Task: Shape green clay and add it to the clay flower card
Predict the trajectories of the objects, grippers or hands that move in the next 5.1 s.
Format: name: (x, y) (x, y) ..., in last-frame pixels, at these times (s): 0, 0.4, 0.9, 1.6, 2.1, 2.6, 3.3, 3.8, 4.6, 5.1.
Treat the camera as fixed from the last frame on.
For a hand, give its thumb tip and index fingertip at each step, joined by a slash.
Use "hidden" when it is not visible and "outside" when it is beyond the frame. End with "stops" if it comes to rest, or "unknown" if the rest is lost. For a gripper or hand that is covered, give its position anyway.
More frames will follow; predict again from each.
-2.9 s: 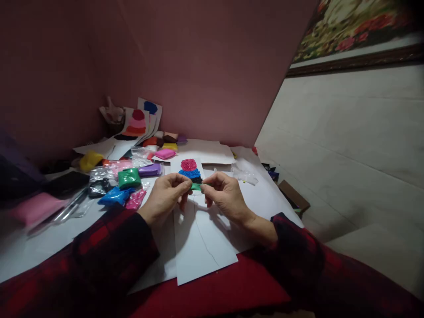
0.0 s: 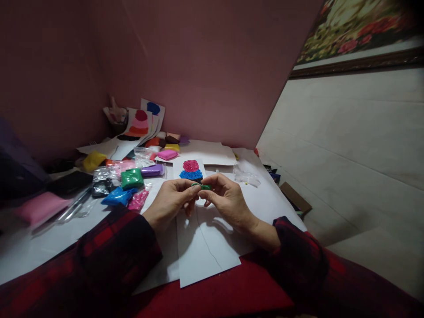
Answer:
small piece of green clay: (203, 187) (201, 185) (203, 188) (199, 187) (199, 187) (197, 181) (204, 186) (202, 187) (199, 187) (198, 184)
left hand: (206, 186)/(203, 193) (203, 180)/(202, 190) (207, 186)/(206, 192) (205, 189)/(202, 191) (201, 184)/(197, 184) (195, 177)/(190, 177) (209, 186)/(199, 190) (207, 186)/(202, 188) (205, 192)/(203, 190) (199, 184)/(197, 185)
right hand: (198, 191)/(203, 186) (200, 189)/(202, 188) (200, 189)/(201, 188) (199, 190)/(201, 191) (203, 189)/(205, 189) (206, 182)/(208, 183) (197, 192)/(201, 184) (201, 188)/(201, 187) stops

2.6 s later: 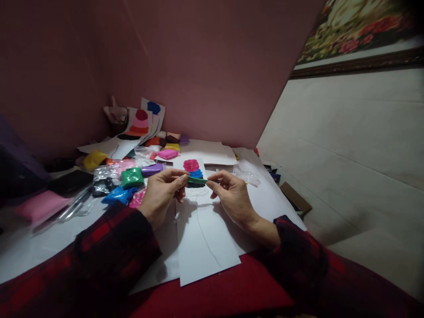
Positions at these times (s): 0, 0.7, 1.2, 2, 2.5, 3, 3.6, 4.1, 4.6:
left hand: (195, 176)/(190, 176) (209, 185)/(199, 189) (207, 185)/(202, 187) (205, 191)/(203, 189) (199, 183)/(197, 184) (190, 175)/(187, 176) (207, 188)/(204, 187) (208, 186)/(199, 192) (207, 187)/(201, 192)
right hand: (206, 181)/(208, 182) (197, 191)/(201, 183) (201, 187)/(201, 186) (201, 188)/(201, 187) (204, 186)/(204, 186) (207, 181)/(208, 181) (198, 190)/(200, 184) (200, 188)/(200, 186) (199, 189)/(201, 187)

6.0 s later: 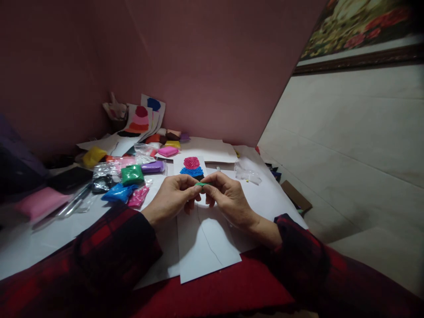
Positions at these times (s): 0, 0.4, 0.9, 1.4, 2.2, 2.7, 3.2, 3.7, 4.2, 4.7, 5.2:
left hand: (206, 187)/(201, 190) (205, 187)/(201, 191) (205, 185)/(200, 189) (191, 171)/(187, 177) (211, 184)/(204, 190) (210, 186)/(200, 192) (210, 185)/(199, 190) (209, 187)/(200, 191) (206, 188)/(200, 191) (207, 188)/(199, 191) (207, 192)/(201, 192)
right hand: (202, 186)/(201, 186) (201, 187)/(200, 186) (202, 186)/(201, 185) (208, 180)/(208, 178) (201, 184)/(201, 183) (197, 187)/(199, 186) (200, 186)/(200, 184) (201, 187)/(199, 186) stops

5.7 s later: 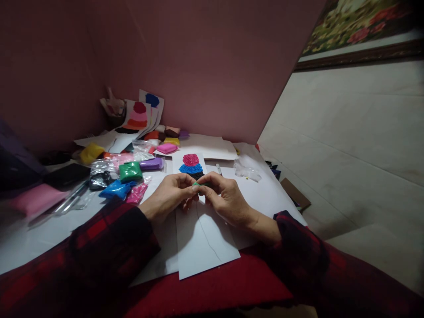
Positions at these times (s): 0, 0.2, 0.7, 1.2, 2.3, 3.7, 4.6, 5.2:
left hand: (206, 190)/(199, 190) (205, 190)/(199, 190) (205, 189)/(199, 190) (206, 184)/(199, 188) (194, 173)/(189, 177) (207, 182)/(198, 188) (208, 184)/(201, 187) (208, 180)/(198, 189)
right hand: (197, 187)/(196, 187) (197, 187)/(196, 188) (197, 187)/(196, 187) (199, 185)/(197, 184) (205, 179)/(204, 178) (199, 184)/(198, 185) stops

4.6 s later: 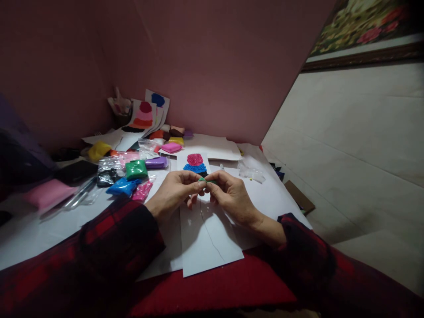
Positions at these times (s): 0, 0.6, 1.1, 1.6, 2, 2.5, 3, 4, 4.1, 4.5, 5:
small piece of green clay: (202, 180) (201, 179) (203, 183) (203, 182) (203, 182) (204, 181) (212, 183) (206, 181) (205, 181) (202, 176) (208, 177)
left hand: (213, 183)/(206, 186) (213, 179)/(203, 188) (211, 178)/(204, 187) (211, 179)/(204, 186) (211, 176)/(206, 186) (210, 180)/(203, 181) (212, 179)/(199, 175) (210, 183)/(203, 185) (207, 182)/(201, 185) (197, 171)/(192, 175) (212, 178)/(208, 173)
right hand: (205, 183)/(203, 185) (204, 182)/(203, 183) (205, 182)/(201, 182) (204, 183)/(202, 183) (204, 182)/(203, 183) (204, 183)/(202, 184) (202, 186)/(205, 183) (205, 184)/(204, 183) (205, 184)/(205, 183) (212, 178)/(213, 178) (212, 171)/(207, 175)

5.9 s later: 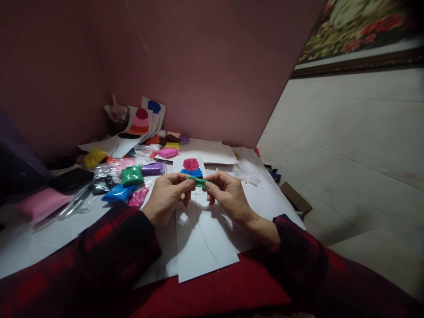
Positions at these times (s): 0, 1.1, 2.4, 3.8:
left hand: (201, 180)/(195, 185) (206, 188)/(204, 185) (210, 186)/(209, 185) (201, 179)/(197, 193)
right hand: (204, 182)/(205, 183) (201, 183)/(201, 184) (200, 184)/(206, 184) (196, 190)/(199, 186)

